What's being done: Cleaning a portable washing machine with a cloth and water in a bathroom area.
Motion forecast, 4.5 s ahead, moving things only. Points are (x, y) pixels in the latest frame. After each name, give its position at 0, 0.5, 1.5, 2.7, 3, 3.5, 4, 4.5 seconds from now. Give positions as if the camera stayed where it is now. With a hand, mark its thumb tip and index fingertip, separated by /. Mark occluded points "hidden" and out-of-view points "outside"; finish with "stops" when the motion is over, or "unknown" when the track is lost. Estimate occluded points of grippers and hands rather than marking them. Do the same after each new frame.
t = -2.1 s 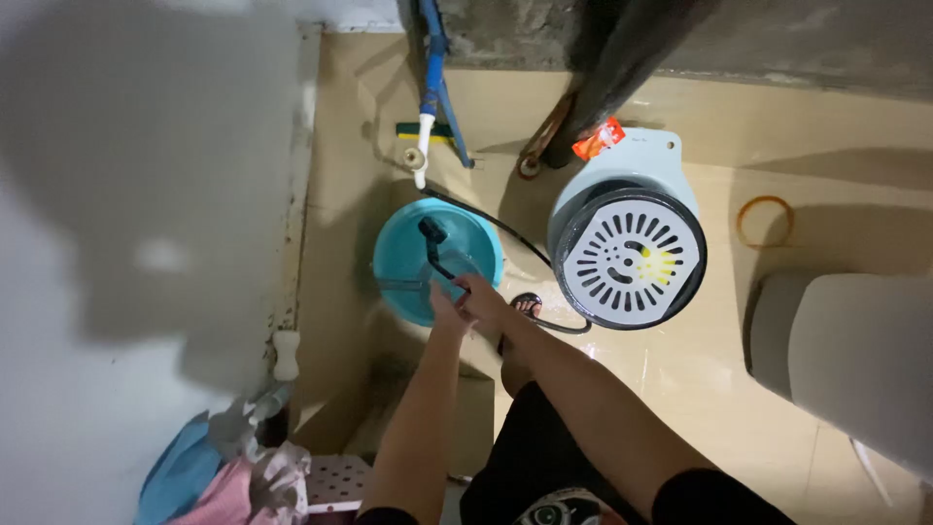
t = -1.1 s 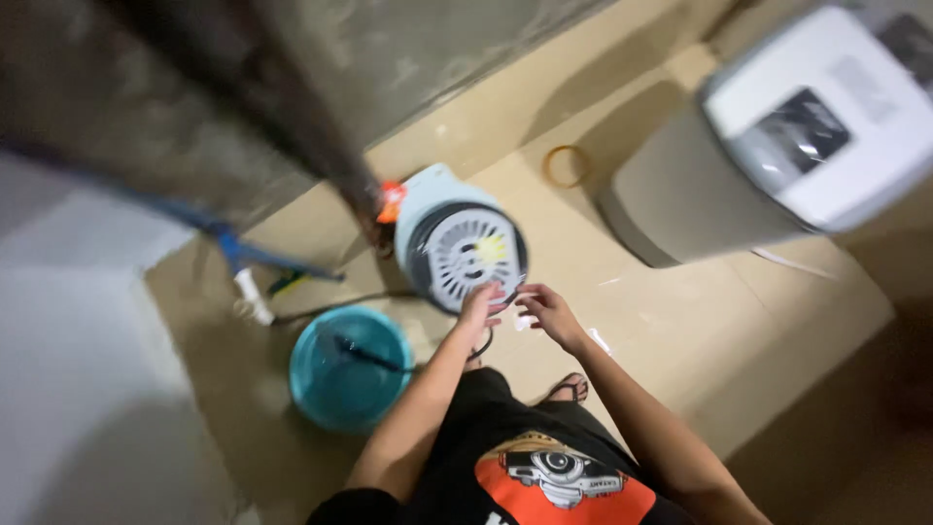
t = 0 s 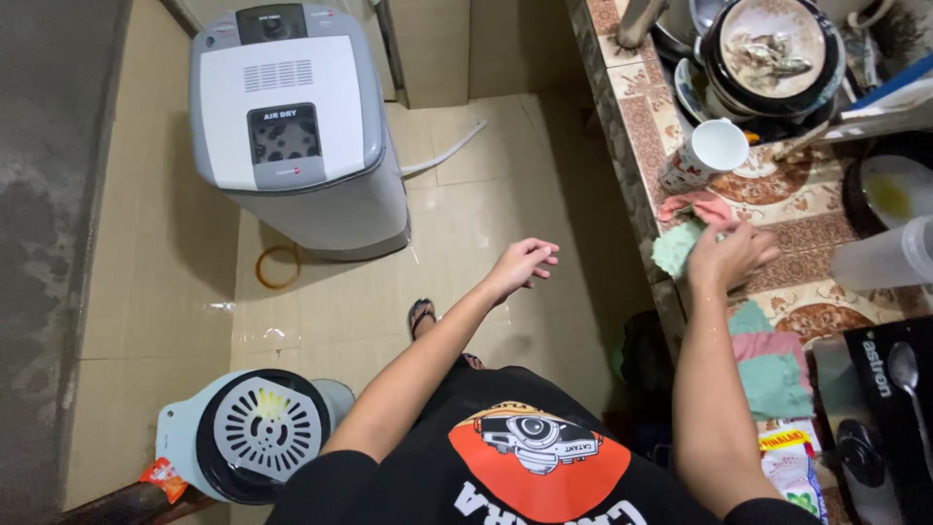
green and pink cloth: (685, 236) (510, 158) (369, 45) (413, 56) (395, 10) (402, 30) (425, 50) (430, 20)
left hand: (546, 249)/(555, 251) (502, 177)/(506, 151) (388, 75)/(383, 23) (422, 53)/(411, 53) (363, 42)/outside (415, 63)/(412, 12) (447, 101)/(435, 94) (452, 67)/(431, 19)
right hand: (707, 225)/(727, 232) (542, 130)/(544, 130) (401, 43)/(395, 55) (431, 74)/(411, 83) (420, 55)/(404, 59) (413, 88)/(431, 83) (444, 70)/(442, 61) (455, 39)/(456, 46)

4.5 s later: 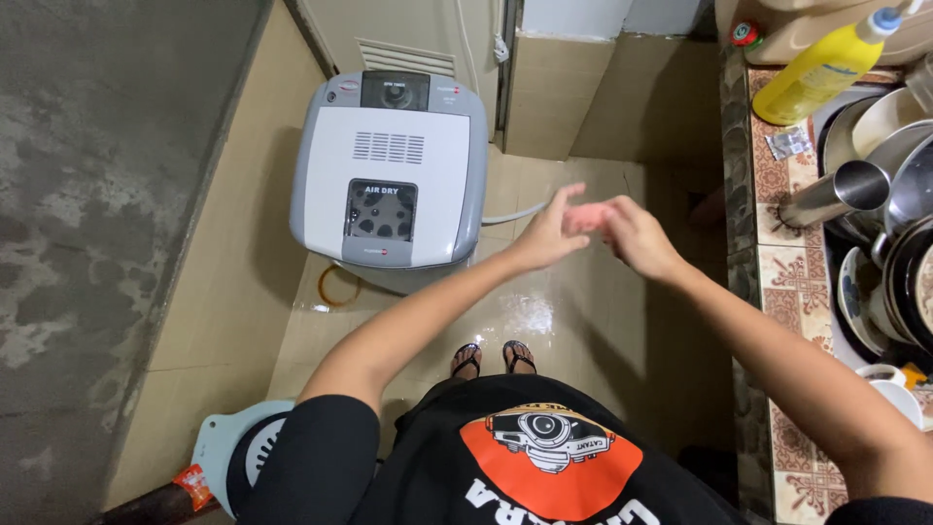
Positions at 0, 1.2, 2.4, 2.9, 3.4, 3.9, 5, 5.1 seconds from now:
green and pink cloth: (586, 217) (587, 227) (420, 262) (337, 309) (308, 317) (259, 312) (297, 230) (296, 223)
left hand: (587, 240)/(581, 185) (594, 218)/(593, 233) (415, 268)/(417, 272) (330, 309)/(338, 320) (304, 318)/(316, 328) (255, 317)/(249, 301) (269, 241)/(273, 236) (270, 233)/(278, 232)
right hand: (601, 216)/(597, 214) (580, 213)/(595, 225) (398, 226)/(431, 270) (310, 301)/(351, 297) (287, 314)/(329, 304) (247, 298)/(278, 312) (324, 197)/(328, 192) (324, 186)/(328, 185)

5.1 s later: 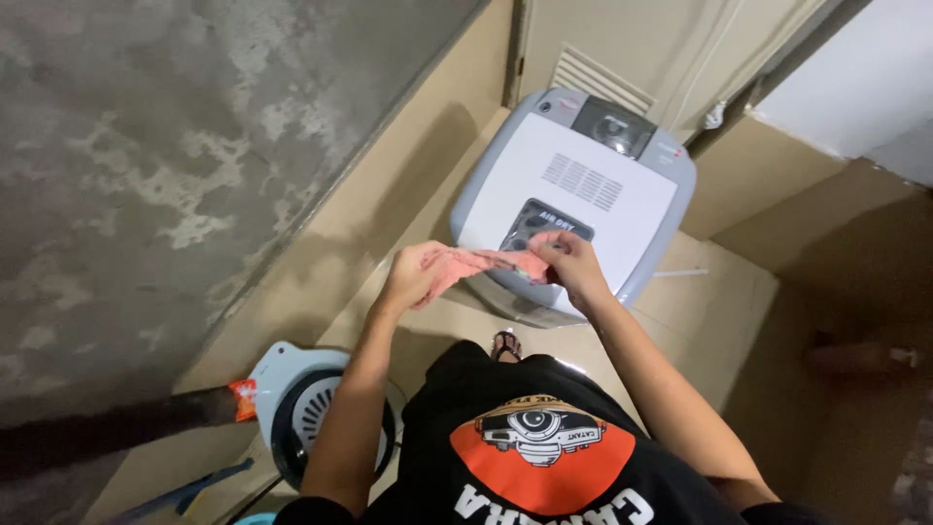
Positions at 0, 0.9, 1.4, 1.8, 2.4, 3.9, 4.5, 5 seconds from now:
green and pink cloth: (481, 262) (577, 198) (694, 190) (626, 219) (649, 227) (618, 148) (603, 134) (670, 166)
left hand: (446, 258)/(451, 258) (526, 191)/(531, 186) (581, 214)/(588, 217) (518, 213)/(518, 207) (516, 196)/(472, 192) stops
right hand: (535, 245)/(535, 242) (643, 206)/(632, 205) (700, 206)/(725, 183) (644, 219)/(647, 209) (607, 214)/(641, 204) (581, 136)/(612, 125) (578, 132)/(595, 104) (651, 157)/(680, 143)

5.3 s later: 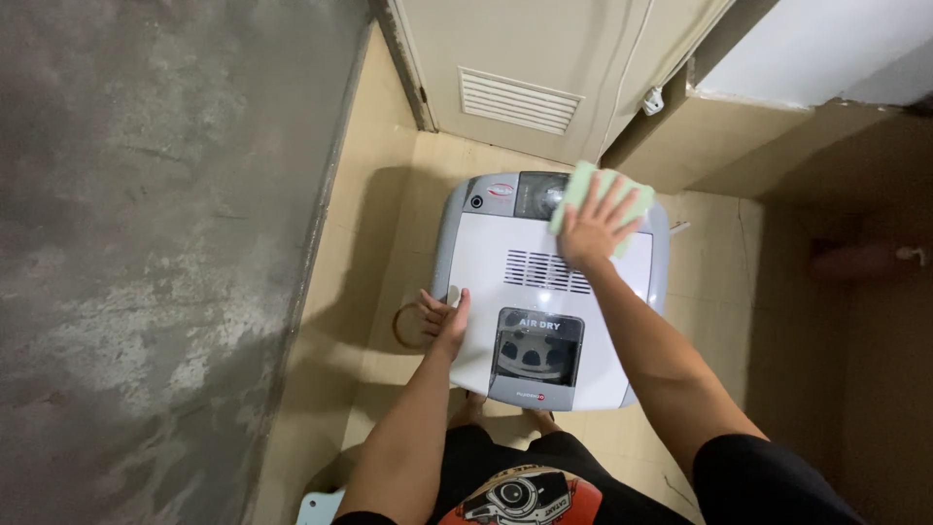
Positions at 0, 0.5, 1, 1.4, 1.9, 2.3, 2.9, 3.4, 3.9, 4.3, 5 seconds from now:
green and pink cloth: (601, 206) (495, 190) (481, 187) (468, 190) (468, 193) (553, 190) (666, 227) (708, 306) (721, 412) (705, 456) (698, 466)
left hand: (465, 287)/(420, 293) (467, 288)/(426, 293) (475, 289)/(424, 288) (480, 291)/(430, 288) (478, 290)/(428, 288) (469, 289)/(425, 292) (469, 291)/(422, 290) (459, 284)/(417, 284) (621, 392)/(647, 331) (673, 428)/(758, 423) (701, 421)/(698, 418)
right hand: (574, 202)/(605, 174) (465, 205)/(472, 165) (450, 196)/(461, 172) (436, 197)/(452, 179) (450, 200)/(452, 185) (535, 198)/(538, 161) (673, 227)/(675, 229) (741, 312)/(694, 305) (831, 442)/(739, 369) (732, 470)/(703, 438) (684, 475)/(671, 448)

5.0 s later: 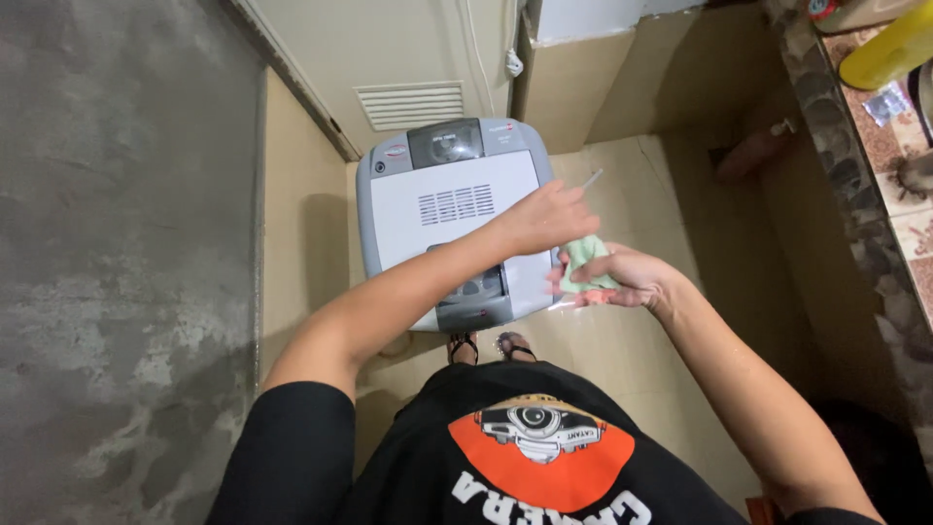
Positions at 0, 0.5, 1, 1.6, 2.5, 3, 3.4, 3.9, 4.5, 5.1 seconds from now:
green and pink cloth: (586, 267) (532, 249) (404, 273) (289, 349) (232, 375) (195, 372) (193, 383) (205, 392) (230, 375) (312, 324)
left hand: (575, 230)/(572, 229) (540, 260)/(525, 255) (379, 303)/(356, 269) (294, 353)/(296, 339) (203, 423)/(154, 398) (206, 367)/(210, 372) (225, 377)/(211, 375) (240, 387)/(225, 405) (265, 366)/(242, 361) (278, 301)/(291, 298)
right hand: (574, 275)/(563, 264) (550, 245)/(551, 239) (431, 253)/(424, 265) (255, 351)/(312, 322) (213, 361)/(234, 372) (142, 382)/(213, 361) (152, 405)/(190, 368) (176, 411)/(206, 372) (202, 387)/(234, 352) (320, 329)/(326, 314)

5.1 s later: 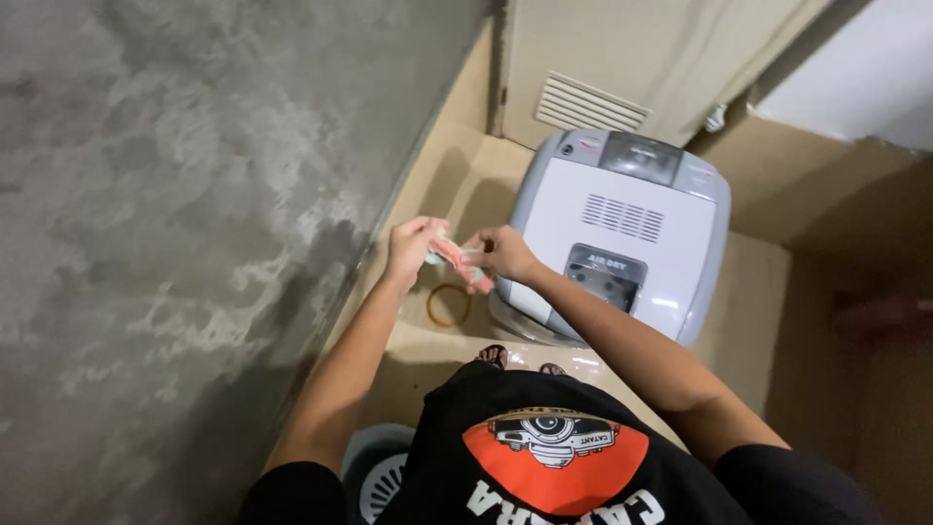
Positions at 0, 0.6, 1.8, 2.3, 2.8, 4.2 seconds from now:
green and pink cloth: (455, 257) (568, 230) (713, 199) (614, 143) (669, 150) (725, 167)
tinted timer dial cover: (640, 159) (640, 159) (640, 159) (640, 159) (640, 159) (688, 131)
left hand: (436, 221)/(445, 225) (542, 179)/(555, 174) (504, 193)/(502, 167) (479, 183)/(469, 173) (539, 163)/(533, 157) (661, 137)/(662, 108)
right hand: (465, 265)/(472, 256) (603, 214)/(594, 231) (675, 189)/(704, 177) (582, 139)/(605, 112) (637, 157)/(650, 129) (706, 166)/(736, 150)

